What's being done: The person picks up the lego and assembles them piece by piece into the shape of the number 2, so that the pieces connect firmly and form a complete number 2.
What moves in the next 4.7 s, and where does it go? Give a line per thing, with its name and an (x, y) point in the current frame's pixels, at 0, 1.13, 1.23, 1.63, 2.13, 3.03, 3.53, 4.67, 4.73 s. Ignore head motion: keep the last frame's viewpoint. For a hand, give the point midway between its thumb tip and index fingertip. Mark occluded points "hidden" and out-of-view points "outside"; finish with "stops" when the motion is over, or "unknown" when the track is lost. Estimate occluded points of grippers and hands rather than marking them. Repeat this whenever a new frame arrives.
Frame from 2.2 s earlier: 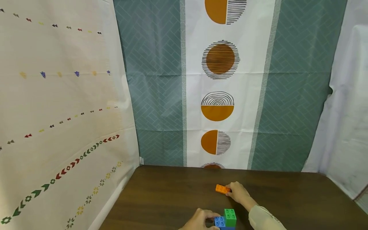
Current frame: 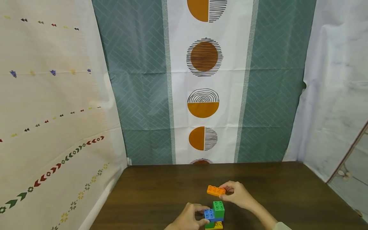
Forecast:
flat orange lego plate: (216, 191) (214, 201) (214, 201) (215, 204) stops
right hand: (218, 193) (216, 202) (216, 203) (217, 204) stops

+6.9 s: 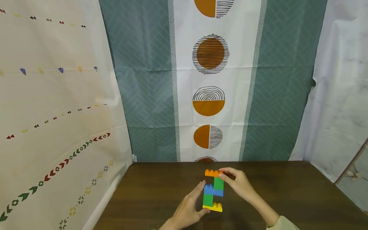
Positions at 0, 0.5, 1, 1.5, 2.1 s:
right hand: (217, 173) (217, 171) (215, 179) (215, 179) (216, 185)

